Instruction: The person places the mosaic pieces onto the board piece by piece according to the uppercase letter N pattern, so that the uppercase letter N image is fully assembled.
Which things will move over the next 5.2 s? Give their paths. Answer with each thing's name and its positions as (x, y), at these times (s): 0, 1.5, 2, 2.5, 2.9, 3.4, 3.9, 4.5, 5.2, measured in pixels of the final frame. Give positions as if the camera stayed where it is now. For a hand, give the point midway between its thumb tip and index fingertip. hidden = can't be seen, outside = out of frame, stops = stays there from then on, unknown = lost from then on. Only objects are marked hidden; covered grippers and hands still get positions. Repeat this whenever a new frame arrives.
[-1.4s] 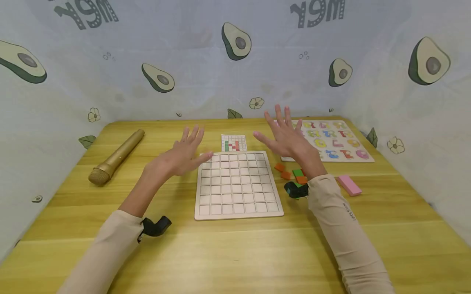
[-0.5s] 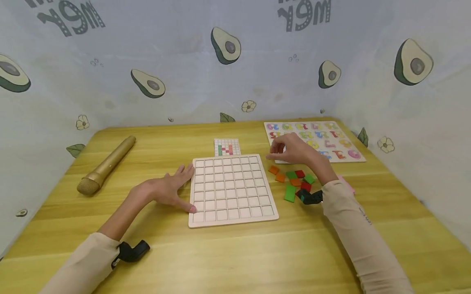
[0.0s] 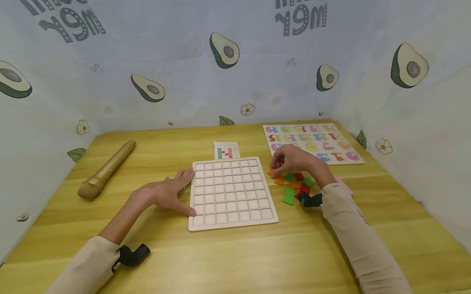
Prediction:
orange square tile: (272, 172) (254, 170) (246, 175) (237, 177) stops
right hand: (281, 174) (263, 168) (255, 171) (246, 175) (246, 176) (246, 176) (246, 176) (248, 174) (276, 174)

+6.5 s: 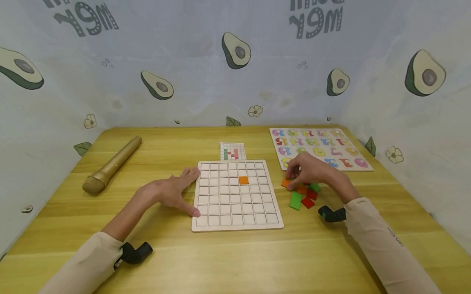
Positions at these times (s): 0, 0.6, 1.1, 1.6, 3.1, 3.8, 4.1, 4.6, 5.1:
orange square tile: (286, 184) (283, 183) (283, 183) (274, 180) (245, 187) stops
right hand: (296, 186) (295, 185) (295, 183) (286, 178) (255, 184) (255, 187) (255, 187) (255, 188) (263, 182)

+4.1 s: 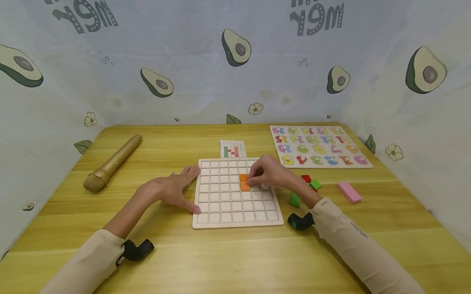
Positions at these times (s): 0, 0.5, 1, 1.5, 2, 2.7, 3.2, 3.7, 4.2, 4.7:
orange square tile: (302, 187) (302, 187) (302, 187) (302, 187) (303, 188) (301, 187) (293, 181) (282, 183) (277, 183) (261, 186)
right hand: (255, 185) (255, 185) (263, 180) (289, 184) (302, 188) (311, 187) (302, 183) (292, 185) (286, 180) (271, 183)

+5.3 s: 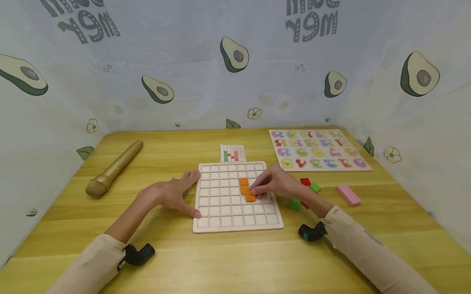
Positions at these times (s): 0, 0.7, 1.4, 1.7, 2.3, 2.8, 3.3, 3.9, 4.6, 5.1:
right hand: (259, 194) (255, 197) (279, 188) (295, 187) (312, 182) (313, 183) (313, 185) (314, 184) (313, 179) (307, 179)

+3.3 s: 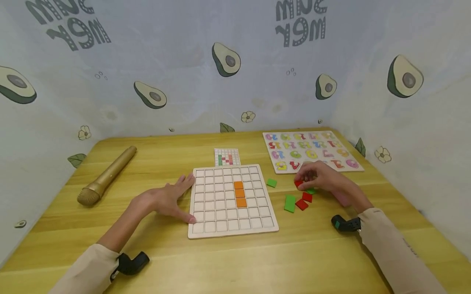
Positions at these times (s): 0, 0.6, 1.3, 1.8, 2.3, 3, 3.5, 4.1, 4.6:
red square tile: (299, 183) (299, 182) (299, 182) (293, 183) (279, 188) (258, 202) (248, 208) (245, 211) (244, 212)
right hand: (306, 186) (307, 185) (306, 180) (301, 181) (288, 186) (269, 199) (259, 205) (255, 209) (254, 211)

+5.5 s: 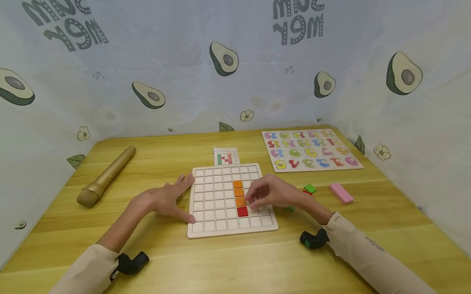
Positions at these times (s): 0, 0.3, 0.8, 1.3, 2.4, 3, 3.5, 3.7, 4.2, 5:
red square tile: (307, 193) hidden hidden hidden (304, 194) (303, 193) (298, 191) (296, 192) (285, 191) (262, 191)
right hand: (256, 206) (266, 202) (288, 197) (303, 195) (312, 195) (311, 194) (308, 192) (305, 193) (293, 190) (269, 188)

